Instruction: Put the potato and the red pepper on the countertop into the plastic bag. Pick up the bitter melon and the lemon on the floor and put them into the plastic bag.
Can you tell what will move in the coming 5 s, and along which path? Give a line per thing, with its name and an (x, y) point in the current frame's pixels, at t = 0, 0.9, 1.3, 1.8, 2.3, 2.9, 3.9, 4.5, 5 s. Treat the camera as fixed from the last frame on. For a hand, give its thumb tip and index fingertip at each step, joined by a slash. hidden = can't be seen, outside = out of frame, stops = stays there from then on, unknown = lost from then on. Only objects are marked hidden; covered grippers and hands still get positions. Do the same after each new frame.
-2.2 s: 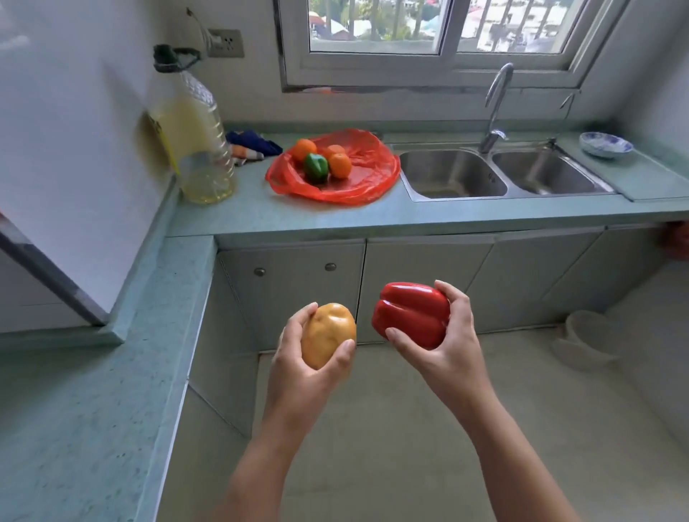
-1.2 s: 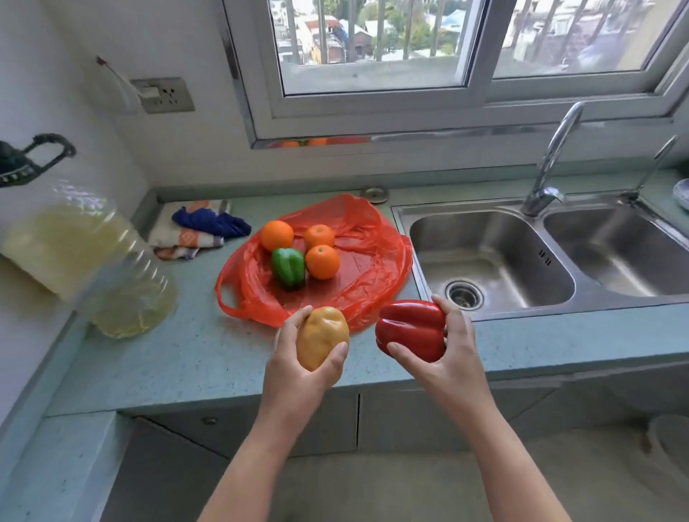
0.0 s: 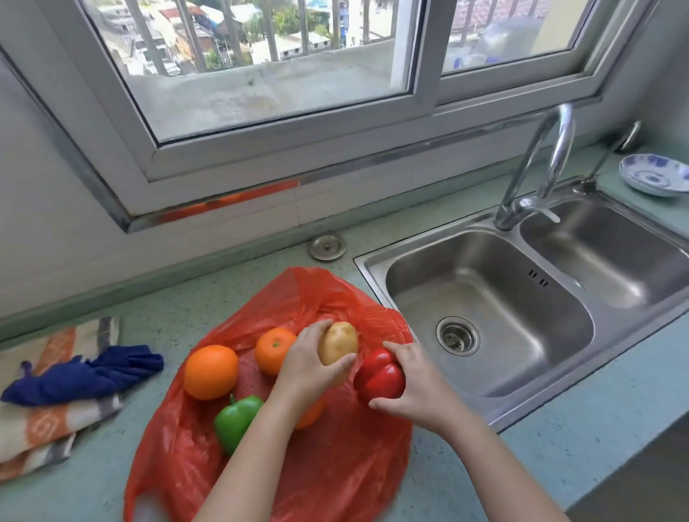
yellow-brown potato: (338, 343) (325, 344) (324, 347) (324, 347) (324, 347) (324, 347) hidden hidden hidden
red bell pepper: (379, 377) (348, 373) (351, 374) (361, 389) (361, 389) (361, 389) hidden hidden hidden
left hand: (354, 354)/(334, 317) (328, 353)/(314, 325) (321, 358)/(310, 339) (369, 411)/(356, 381) outside/(579, 521) outside unknown
right hand: (366, 400)/(381, 334) (337, 391)/(349, 337) (338, 391)/(352, 333) (408, 416)/(414, 366) outside unknown

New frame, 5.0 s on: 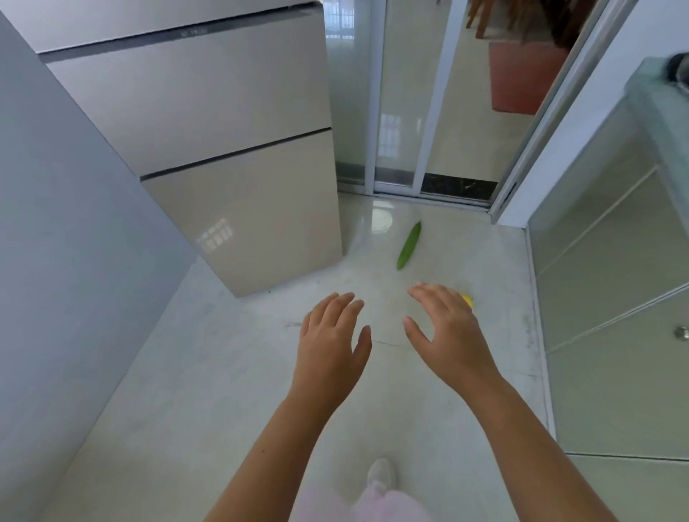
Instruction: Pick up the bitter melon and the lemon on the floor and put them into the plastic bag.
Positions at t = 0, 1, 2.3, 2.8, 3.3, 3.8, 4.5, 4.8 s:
green bitter melon: (409, 245) (409, 245) (409, 245) (409, 245) (406, 244) (415, 247) (436, 247) (444, 235)
yellow lemon: (466, 301) (466, 301) (466, 301) (466, 301) (454, 301) (453, 289) (456, 270) (467, 253)
left hand: (366, 326)/(359, 307) (434, 150)/(436, 141) (416, 249)/(419, 242) (410, 259)/(411, 250) (408, 252)/(406, 240) (418, 249)/(414, 238) (435, 251)/(438, 239) (443, 237)/(448, 226)
right hand: (408, 313)/(410, 292) (475, 139)/(483, 135) (459, 286)/(465, 282) (449, 298)/(460, 292) (446, 300)/(459, 294) (445, 287)/(459, 282) (448, 269)/(462, 262) (457, 252)/(474, 245)

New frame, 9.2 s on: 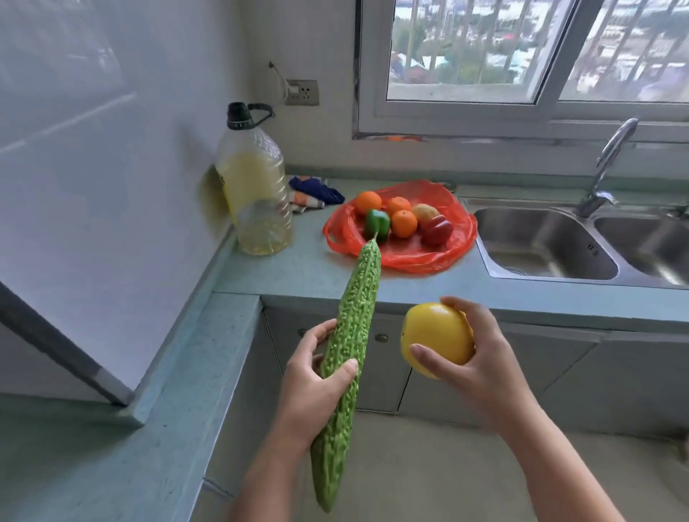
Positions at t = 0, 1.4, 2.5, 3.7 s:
green bitter melon: (346, 368) (394, 231) (391, 216) (395, 213)
yellow lemon: (437, 339) (434, 204) (422, 200) (409, 190)
left hand: (358, 363)/(346, 323) (388, 240)/(408, 229) (387, 211)/(391, 206) (382, 191)/(384, 188)
right hand: (414, 354)/(439, 299) (421, 204)/(435, 193) (410, 204)/(424, 188) (399, 192)/(409, 177)

